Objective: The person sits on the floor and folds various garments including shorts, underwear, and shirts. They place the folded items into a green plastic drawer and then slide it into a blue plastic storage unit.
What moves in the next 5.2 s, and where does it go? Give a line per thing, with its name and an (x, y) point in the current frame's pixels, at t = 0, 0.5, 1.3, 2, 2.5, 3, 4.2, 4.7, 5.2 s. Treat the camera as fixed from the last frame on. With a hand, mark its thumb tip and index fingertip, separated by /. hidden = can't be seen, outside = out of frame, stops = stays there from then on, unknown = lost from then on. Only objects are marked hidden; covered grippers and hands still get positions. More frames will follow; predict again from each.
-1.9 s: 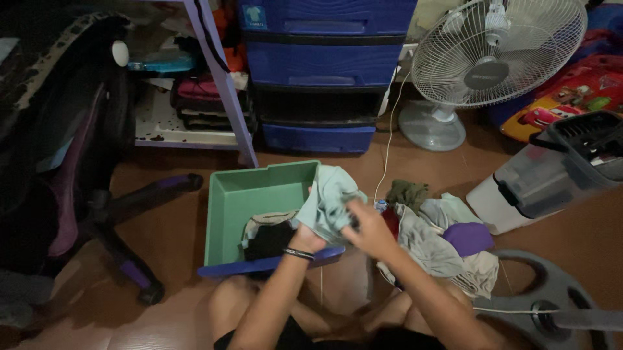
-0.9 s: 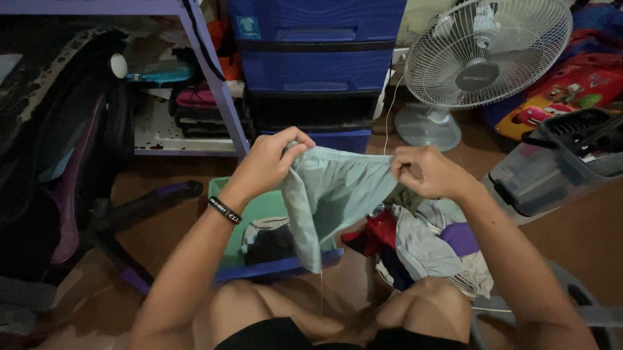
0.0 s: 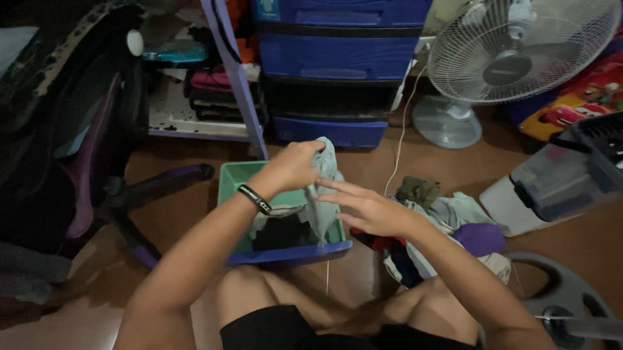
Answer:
light blue shorts: (323, 190) (289, 187) (294, 218) (306, 220) (305, 223) (301, 219) (301, 231) stops
gray shorts: (424, 243) (424, 243) (424, 243) (439, 231) (436, 235) (433, 231) (367, 196) (343, 172) (339, 167)
left hand: (315, 169)/(323, 149) (287, 194)/(303, 189) (290, 221)/(264, 203) (308, 232)/(300, 207) (281, 226)/(273, 217) (301, 236)/(296, 217) (340, 162)/(370, 129) (348, 128)/(342, 121) (298, 143)/(330, 129)
right hand: (340, 216)/(320, 196) (351, 235)/(344, 223) (355, 248)/(342, 228) (415, 254)/(418, 228) (433, 245)/(431, 225) (440, 239)/(432, 221) (380, 151)/(381, 125) (377, 134)/(365, 127) (396, 129)/(373, 121)

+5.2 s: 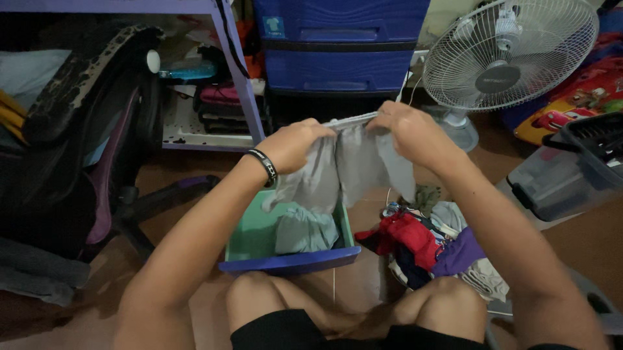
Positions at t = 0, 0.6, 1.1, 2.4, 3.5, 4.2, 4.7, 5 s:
gray shorts: (341, 165) (299, 182) (314, 220) (305, 208) stops
red shorts: (409, 237) (409, 237) (402, 223) (396, 202) (365, 198) (360, 215) (360, 227) (347, 225)
left hand: (301, 150)/(331, 136) (296, 163)/(314, 146) (295, 239)/(313, 229) (375, 196)/(380, 185) (325, 182)/(323, 173) (300, 198)/(324, 204) (327, 242)/(344, 238) (315, 241)/(338, 234)
right hand: (392, 134)/(370, 128) (335, 208)/(319, 191) (381, 244)/(373, 235) (414, 190)/(414, 180) (406, 185)/(387, 179) (413, 187)/(403, 184) (365, 189)/(351, 187) (370, 181)/(357, 180)

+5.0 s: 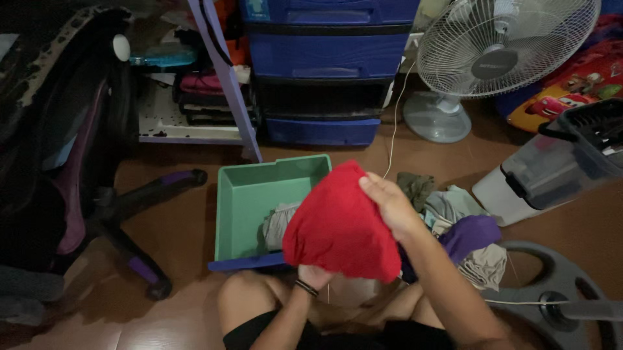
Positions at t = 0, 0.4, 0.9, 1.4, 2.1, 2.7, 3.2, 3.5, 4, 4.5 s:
red shorts: (341, 228) (337, 230) (320, 233) (305, 212) (311, 218) (305, 228) stops
purple garment: (470, 237) (470, 237) (470, 237) (470, 237) (455, 241) (426, 211) (402, 192) (363, 207) (339, 185) (297, 197)
left hand: (307, 241)/(331, 232) (275, 238)/(298, 228) (286, 229)/(299, 224) (306, 213)/(309, 203) (316, 238)/(310, 206) (392, 221)/(388, 182) (355, 204)/(365, 193) (343, 192)/(344, 172) (307, 187)/(299, 160) (268, 199)/(266, 192)
right hand: (364, 181)/(350, 180) (380, 183)/(373, 182) (345, 197)/(347, 187) (332, 242)/(329, 218) (465, 243)/(456, 223) (435, 197)/(441, 184) (446, 150)/(430, 137) (414, 186)/(381, 188) (365, 175)/(370, 173) (331, 193)/(339, 181)

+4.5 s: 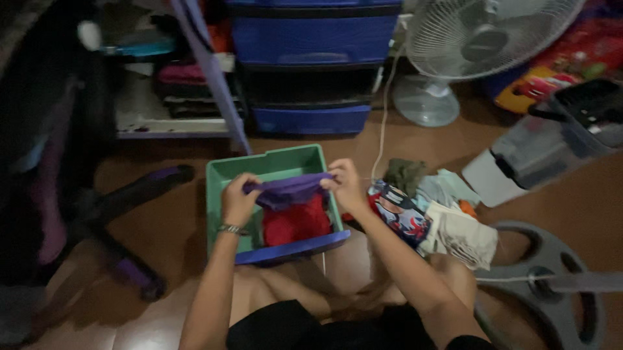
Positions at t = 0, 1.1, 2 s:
purple garment: (290, 190) (288, 216) (288, 216)
navy cartoon-print garment: (401, 213) (385, 206) (357, 189)
left hand: (260, 192)/(257, 185) (349, 207)/(346, 193) (328, 182)/(348, 171)
right hand: (324, 183)/(332, 171) (391, 197)/(389, 191) (342, 219)/(358, 172)

